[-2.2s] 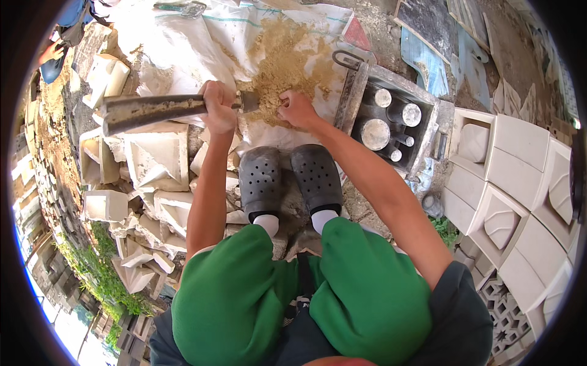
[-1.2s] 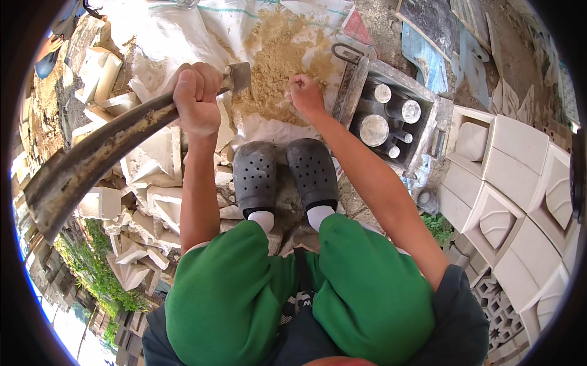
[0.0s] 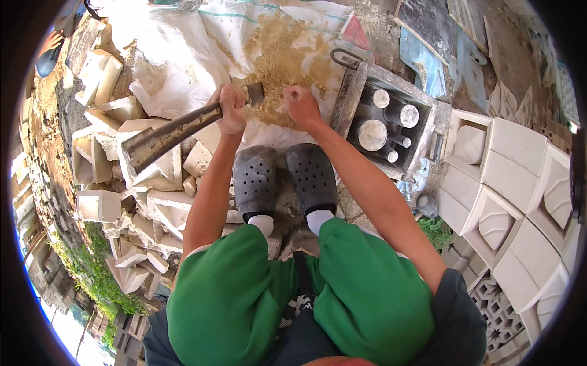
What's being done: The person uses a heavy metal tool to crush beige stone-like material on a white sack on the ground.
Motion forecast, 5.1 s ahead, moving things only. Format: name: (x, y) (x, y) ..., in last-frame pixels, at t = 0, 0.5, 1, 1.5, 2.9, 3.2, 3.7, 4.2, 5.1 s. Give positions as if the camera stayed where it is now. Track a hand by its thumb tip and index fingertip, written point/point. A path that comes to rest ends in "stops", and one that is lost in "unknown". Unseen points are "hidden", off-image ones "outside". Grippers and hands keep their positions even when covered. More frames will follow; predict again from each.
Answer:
long heavy metal tamping tool: (195, 122) (174, 124) (137, 147) (200, 84) (147, 132) (139, 133) (133, 159) (135, 155) (204, 87)
left hand: (231, 85)/(235, 102) (179, 90)/(189, 117) (120, 120)/(144, 143) (216, 58)/(216, 84) (133, 97)/(155, 129) (130, 96)/(151, 130) (97, 141)/(133, 163) (108, 131)/(138, 158) (214, 60)/(217, 87)
right hand: (290, 95)/(288, 90) (280, 93)/(276, 91) (275, 88)/(269, 77) (296, 84)/(291, 76) (277, 86)/(271, 64) (278, 84)/(273, 67) (279, 100)/(272, 87) (272, 89)/(262, 83) (278, 92)/(270, 88)

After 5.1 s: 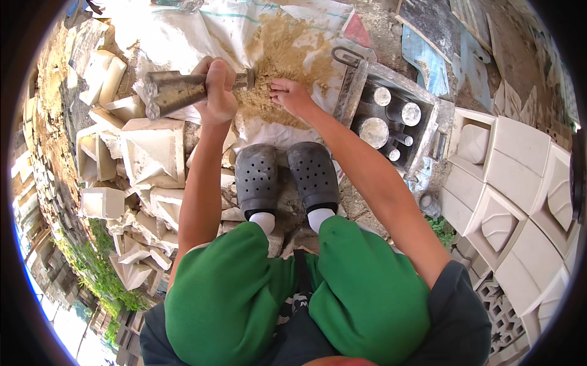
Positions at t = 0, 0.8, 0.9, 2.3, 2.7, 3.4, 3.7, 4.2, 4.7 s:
long heavy metal tamping tool: (202, 87) (162, 128) (173, 121) (181, 105) (246, 38) (311, 25) (295, 54) (286, 49) (289, 34)
left hand: (211, 60)/(214, 86) (170, 86)/(178, 117) (197, 81)/(200, 109) (215, 63)/(219, 86) (266, 48)/(259, 54) (269, 104)/(256, 86) (268, 100)/(257, 94) (254, 100)/(251, 97) (249, 98)/(245, 83)
right hand: (279, 91)/(271, 87) (290, 92)/(283, 87) (291, 90)/(284, 85) (303, 83)/(297, 80) (233, 48)/(244, 21) outside/(318, 13) (272, 39)/(286, 52) (263, 34)/(279, 47) (258, 26)/(282, 43)

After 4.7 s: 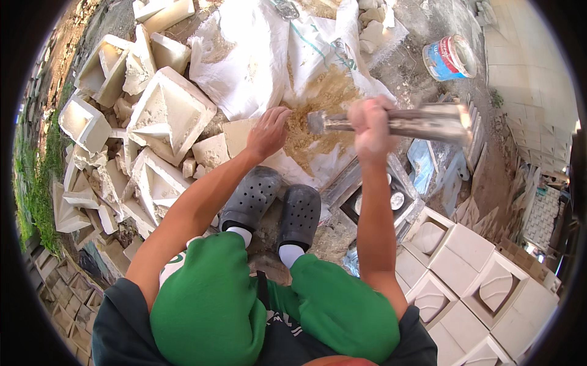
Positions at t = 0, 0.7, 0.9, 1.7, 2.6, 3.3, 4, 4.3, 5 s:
long heavy metal tamping tool: (385, 123) (361, 137) (405, 148) (421, 153) (367, 124) (416, 157) (429, 162) (370, 121) (351, 133)
left hand: (284, 126)/(290, 113) (294, 127)/(299, 122) (299, 123)/(302, 120) (280, 130)/(282, 124) (280, 130)/(284, 122) (278, 130)/(282, 123) (278, 130)/(280, 123) (282, 128)/(284, 120) (280, 131)/(281, 124)
right hand: (371, 101)/(376, 123) (373, 119)/(372, 139) (423, 129)/(418, 154) (419, 127)/(418, 151) (359, 104)/(365, 121) (428, 135)/(426, 160) (437, 136)/(435, 162) (371, 107)/(372, 121) (346, 116)/(350, 133)

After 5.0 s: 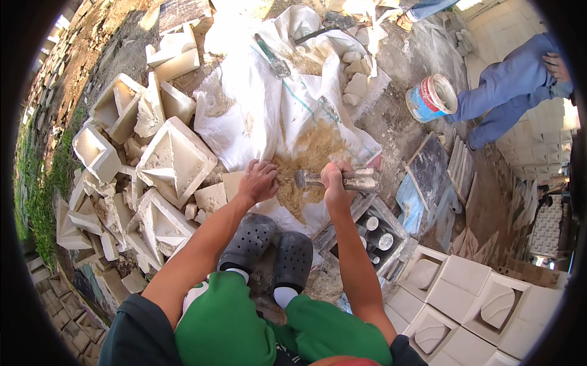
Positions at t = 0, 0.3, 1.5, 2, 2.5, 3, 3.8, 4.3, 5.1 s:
long heavy metal tamping tool: (336, 180) (337, 180) (331, 178) (342, 188) (339, 188) (387, 214) (378, 209) (360, 195) (339, 199)
left hand: (275, 181)/(276, 174) (277, 181)/(278, 174) (279, 181)/(280, 175) (283, 183)/(283, 179) (289, 188)/(291, 171) (288, 182)/(289, 164) (276, 182)/(279, 170) stops
right hand: (331, 165)/(335, 180) (332, 165)/(335, 180) (326, 160)/(326, 174) (339, 171)/(341, 187) (338, 173)/(339, 189) (387, 197)/(383, 216) (384, 195)/(382, 215) (358, 179)/(360, 196) (353, 188)/(351, 195)

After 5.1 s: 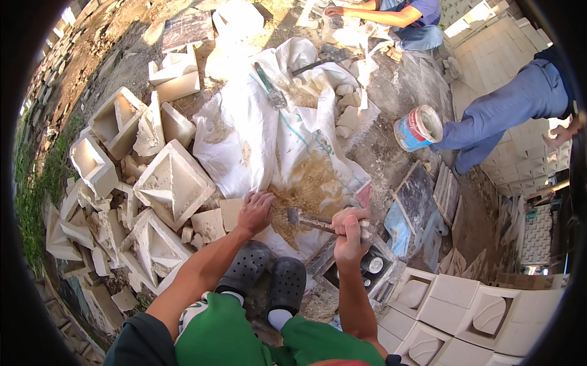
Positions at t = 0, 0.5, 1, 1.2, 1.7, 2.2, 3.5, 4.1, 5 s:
long heavy metal tamping tool: (335, 226) (343, 224) (340, 230) (338, 230) (335, 228) (356, 238) (329, 228) (338, 224) (368, 231)
right hand: (347, 217)/(345, 222) (359, 208)/(356, 219) (350, 216)/(347, 226) (343, 217)/(342, 228) (340, 214)/(338, 226) (362, 225)/(359, 240) (326, 214)/(328, 227) (338, 210)/(341, 226) (388, 215)/(383, 236)

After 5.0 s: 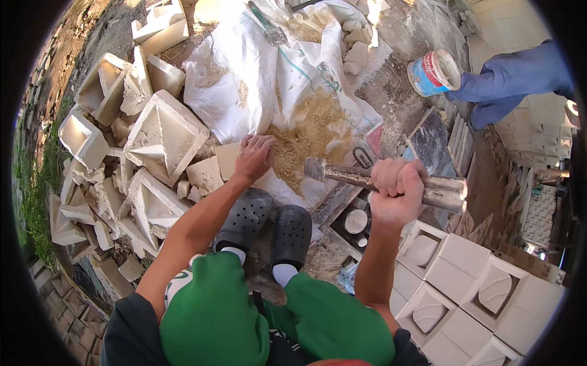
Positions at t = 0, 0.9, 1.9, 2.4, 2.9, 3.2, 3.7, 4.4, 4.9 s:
long heavy metal tamping tool: (385, 182) (345, 147) (388, 183) (339, 155) (357, 164) (347, 159) (334, 148) (330, 161) (375, 194)
right hand: (410, 165)/(403, 190) (362, 130)/(363, 152) (426, 177)/(416, 201) (346, 141)/(347, 159) (383, 145)/(379, 171) (360, 138)/(362, 161) (342, 135)/(340, 146) (350, 144)/(349, 160) (407, 192)/(397, 210)

